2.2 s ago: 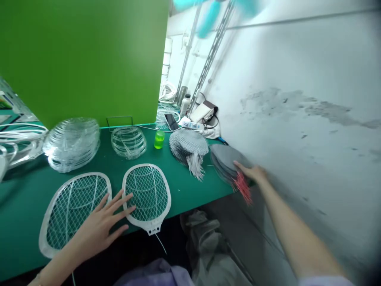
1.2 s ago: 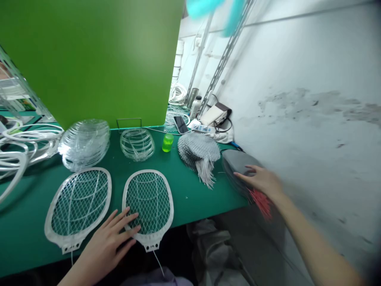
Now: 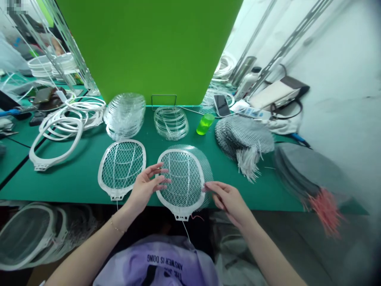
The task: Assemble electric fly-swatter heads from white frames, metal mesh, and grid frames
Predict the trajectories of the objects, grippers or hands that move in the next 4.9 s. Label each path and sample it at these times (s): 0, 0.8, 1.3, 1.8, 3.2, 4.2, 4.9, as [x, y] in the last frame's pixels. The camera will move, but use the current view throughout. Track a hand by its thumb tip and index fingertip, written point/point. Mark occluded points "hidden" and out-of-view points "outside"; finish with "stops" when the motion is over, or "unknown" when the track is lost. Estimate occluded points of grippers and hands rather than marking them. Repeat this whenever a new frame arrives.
white swatter frame with grid: [180, 180] [180, 180] [180, 180] [180, 180] [181, 177] [181, 177] [177, 168]
fine metal mesh with red wire: [188, 178] [180, 180] [180, 180] [180, 181] [181, 176] [181, 176] [177, 168]
left hand: [165, 174]/[164, 164] [167, 205]/[170, 184] [168, 207]/[169, 185] [168, 206]/[169, 185] [184, 209]/[186, 188] [183, 208]/[185, 188] [182, 197]/[183, 180]
right hand: [208, 180]/[205, 185] [195, 181]/[195, 187] [194, 181]/[195, 187] [206, 178]/[207, 183] [187, 226]/[181, 216] [187, 224]/[180, 225] [185, 215]/[179, 215]

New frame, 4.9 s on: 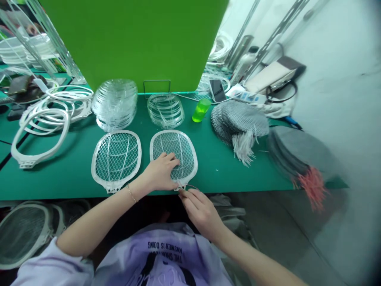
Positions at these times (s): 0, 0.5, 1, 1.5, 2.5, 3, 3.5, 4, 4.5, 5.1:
white swatter frame with grid: [117, 159] [117, 159] [117, 159] [117, 159] [116, 159] [125, 163] [126, 163] [127, 163] [123, 166] [138, 154]
left hand: [180, 185]/[180, 168] [181, 187]/[179, 168] [181, 185]/[179, 168] [182, 185]/[178, 168] [120, 184]/[139, 162] [119, 200]/[137, 178] [126, 198]/[134, 193] [126, 198]/[136, 194] [119, 202]/[129, 193] [109, 179]/[118, 173]
right hand: [184, 202]/[178, 202] [183, 198]/[177, 201] [185, 203]/[183, 191] [188, 193]/[188, 192] [195, 212]/[194, 212] [144, 205]/[134, 200] [143, 200]/[132, 198] [140, 205]/[129, 204] [122, 224]/[123, 210] [159, 178]/[163, 180]

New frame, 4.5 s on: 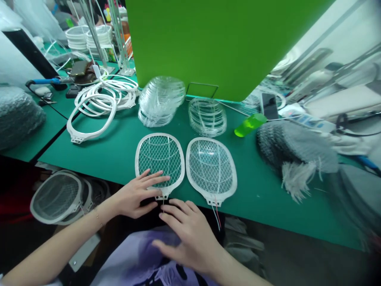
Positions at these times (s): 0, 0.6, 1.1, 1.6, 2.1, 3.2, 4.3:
white swatter frame with grid: [211, 168] [211, 168] [211, 168] [211, 168] [203, 172] stops
white swatter frame with grid: [160, 163] [192, 159] [199, 168] [202, 173] stops
left hand: [153, 198]/[164, 193] [154, 175]/[157, 170] [180, 158]/[172, 154] [189, 159]/[181, 155] [182, 164]/[179, 155] [202, 184]/[209, 166] [211, 164]/[205, 139]
right hand: [157, 223]/[159, 209] [217, 192]/[218, 194] [236, 163]/[232, 164] [233, 163]/[225, 161] [227, 164]/[221, 163] [203, 170]/[215, 150] [210, 152]/[213, 139]

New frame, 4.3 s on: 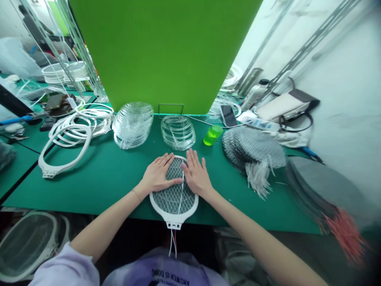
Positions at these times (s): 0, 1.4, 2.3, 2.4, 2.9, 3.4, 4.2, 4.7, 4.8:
small green bottle: [213, 135] [202, 203] [193, 157] [190, 150] [149, 156] [138, 195] [166, 227] [192, 221] [192, 217]
left hand: [182, 178]/[175, 155] [186, 204]/[188, 183] [199, 218]/[206, 194] [201, 217]/[206, 193] [198, 215]/[201, 195] unknown
right hand: [181, 167]/[183, 153] [197, 193]/[200, 191] [189, 150]/[193, 146] [185, 144]/[189, 141] [144, 155]/[148, 150] [133, 191]/[137, 184] [158, 214]/[161, 213] [187, 206]/[192, 207] [192, 200]/[196, 201]

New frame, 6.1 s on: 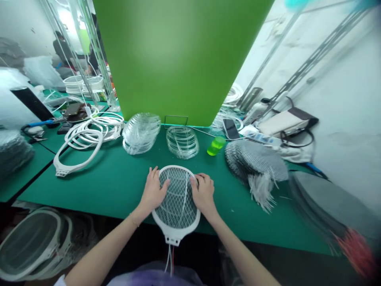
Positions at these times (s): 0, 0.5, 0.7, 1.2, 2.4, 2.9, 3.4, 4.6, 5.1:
white swatter frame with grid: [176, 202] [185, 233] [188, 198] [160, 181] [19, 252] [21, 246] [21, 246] hidden hidden
white swatter frame with grid: [176, 201] [184, 229] [188, 198] [160, 181] [17, 252] [20, 245] [20, 245] hidden hidden
empty white oval frame: hidden hidden hidden hidden hidden [71, 150] [112, 155] [204, 198] [204, 198]
empty white oval frame: hidden hidden hidden hidden hidden [74, 150] [119, 162] [145, 193] [145, 193]
left hand: [167, 179]/[163, 171] [146, 211]/[155, 206] [162, 223]/[163, 215] [150, 194]/[151, 205] outside [79, 170]/[70, 164] [73, 165]/[88, 158] unknown
right hand: [193, 179]/[194, 179] [223, 228]/[212, 227] [231, 168]/[219, 177] [159, 200]/[167, 219] unknown

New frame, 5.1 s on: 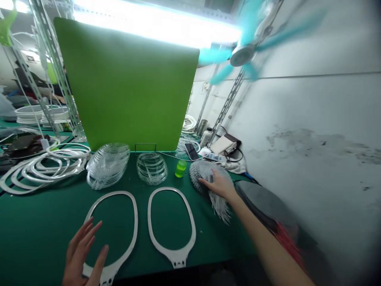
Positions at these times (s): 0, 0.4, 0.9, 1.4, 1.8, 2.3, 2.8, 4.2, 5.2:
diamond metal mesh with white wire: [209, 175] [209, 175] [210, 175] [212, 176] [213, 177] [212, 176] [216, 177] [217, 176] [143, 229]
right hand: [200, 179]/[213, 168] [204, 184]/[212, 172] [209, 187]/[212, 177] [221, 194]/[223, 185] [223, 195]/[227, 198] [219, 193]/[217, 185] [229, 163]/[230, 164] [238, 159]/[238, 159] [179, 238]/[180, 212]

